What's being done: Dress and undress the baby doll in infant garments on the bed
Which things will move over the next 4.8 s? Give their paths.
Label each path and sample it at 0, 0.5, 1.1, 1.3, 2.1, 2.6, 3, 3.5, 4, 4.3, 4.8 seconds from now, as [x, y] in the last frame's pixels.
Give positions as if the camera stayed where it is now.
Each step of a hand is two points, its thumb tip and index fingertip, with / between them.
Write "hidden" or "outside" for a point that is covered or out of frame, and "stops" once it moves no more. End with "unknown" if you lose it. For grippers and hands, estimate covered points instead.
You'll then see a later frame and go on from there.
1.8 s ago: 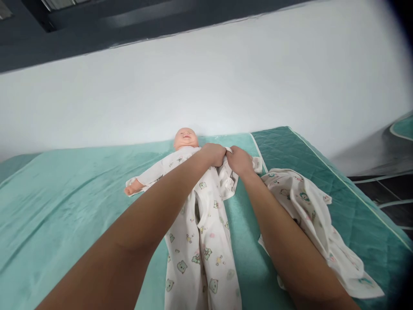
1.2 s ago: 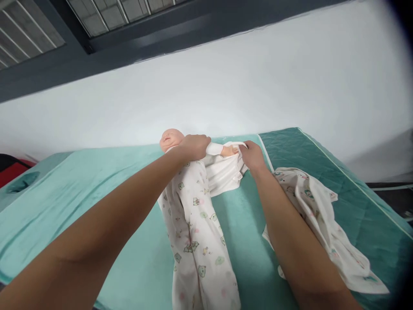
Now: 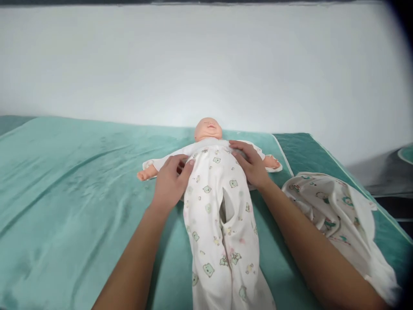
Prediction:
white baby pants with pastel print: [223, 228] [219, 228] [218, 221] [217, 229] [216, 236] [218, 241] [217, 242] [216, 237] [221, 245] [221, 245] [220, 254]
left hand: [191, 162]/[190, 159] [194, 167]/[189, 153] [194, 152]/[195, 149] [196, 158]/[193, 156] [196, 164]/[194, 160] [194, 179]/[193, 183] [194, 184]/[191, 181] [193, 184]/[189, 180] [195, 211]/[191, 206] [197, 210]/[191, 202] [194, 217]/[192, 210]
right hand: [233, 154]/[229, 149] [224, 156]/[227, 146] [217, 151]/[222, 145] [215, 154]/[225, 152] [219, 158]/[231, 168] [227, 151]/[238, 165] [235, 162]/[245, 179] [237, 178]/[237, 186] [237, 176]/[242, 189] [241, 181]/[250, 197] [227, 235]/[235, 221]

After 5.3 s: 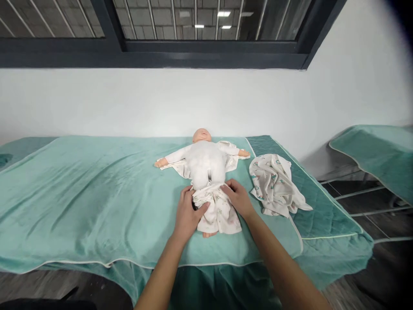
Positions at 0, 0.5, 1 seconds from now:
left hand: [206, 202]/[198, 191] [204, 195]/[199, 188] [204, 216]/[202, 209]
right hand: [221, 188]/[227, 193] [225, 224]/[223, 197] [225, 213]/[222, 200]

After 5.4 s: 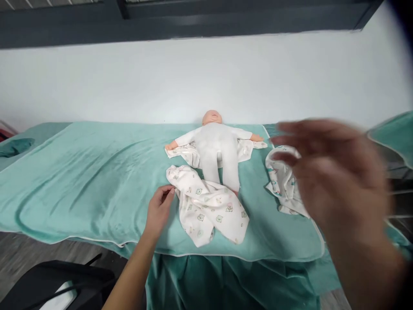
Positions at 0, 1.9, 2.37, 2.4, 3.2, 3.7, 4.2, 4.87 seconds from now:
baby doll with white body: [216, 145] [148, 145] stops
white baby pants with pastel print: [208, 207] [208, 207] [208, 207] [208, 207] [211, 187] [218, 190] [207, 184] outside
white baby top with pastel print: [243, 151] [243, 151] [243, 151] [243, 151] [232, 173] [248, 182] [224, 173] outside
left hand: [175, 190]/[175, 188] [137, 148]/[148, 156] [126, 153]/[127, 157] [125, 154]/[126, 156] [219, 177]/[221, 164] [213, 170]/[222, 161] [209, 201]/[196, 162] outside

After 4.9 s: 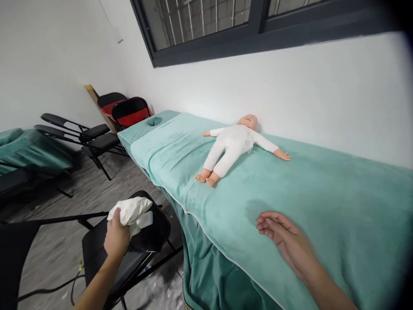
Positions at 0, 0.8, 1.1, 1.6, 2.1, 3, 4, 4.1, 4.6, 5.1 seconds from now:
white baby pants with pastel print: [131, 213] [148, 208] stops
white baby top with pastel print: [131, 213] [148, 208] stops
white baby shirt with teal print: outside outside outside outside outside [314, 212] [306, 213] [308, 213] [309, 216] [324, 210]
white baby pants with teal print: outside outside outside outside outside [398, 255] outside outside outside outside
left hand: [128, 220]/[118, 209] [179, 263]/[182, 251] unknown
right hand: [268, 219]/[262, 217] [268, 233]/[260, 233] outside unknown

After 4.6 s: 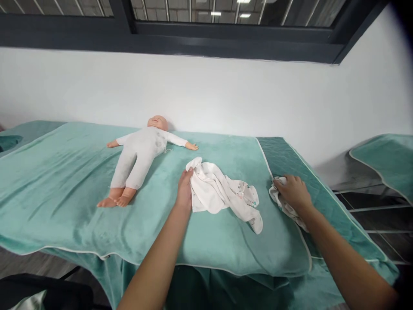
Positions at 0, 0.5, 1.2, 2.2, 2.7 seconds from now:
white baby shirt with teal print: [218, 191] [217, 186] [227, 197] [218, 187] [214, 188]
white baby pants with teal print: [284, 198] [297, 203] stops
left hand: [193, 167]/[197, 166] [230, 161]/[220, 156] [169, 151]/[194, 136] [179, 172]/[173, 162] [198, 174]/[194, 166]
right hand: [277, 179]/[282, 176] [230, 179]/[223, 154] [253, 197]/[281, 188] [255, 169]/[251, 160] [220, 178]/[223, 171]

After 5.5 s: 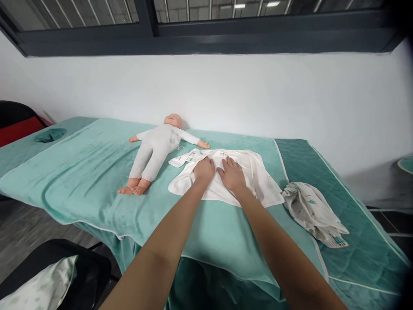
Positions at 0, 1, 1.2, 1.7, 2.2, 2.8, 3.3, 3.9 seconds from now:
left hand: [211, 161]/[210, 160] [173, 156]/[172, 150] [176, 157]/[177, 151] [195, 169]/[193, 159] [193, 161]/[191, 159] stops
right hand: [220, 167]/[223, 160] [218, 166]/[217, 158] [214, 162]/[211, 155] [211, 163]/[208, 156] [208, 182]/[206, 171] [267, 178]/[271, 182] [288, 159]/[289, 157] [279, 165]/[284, 162]

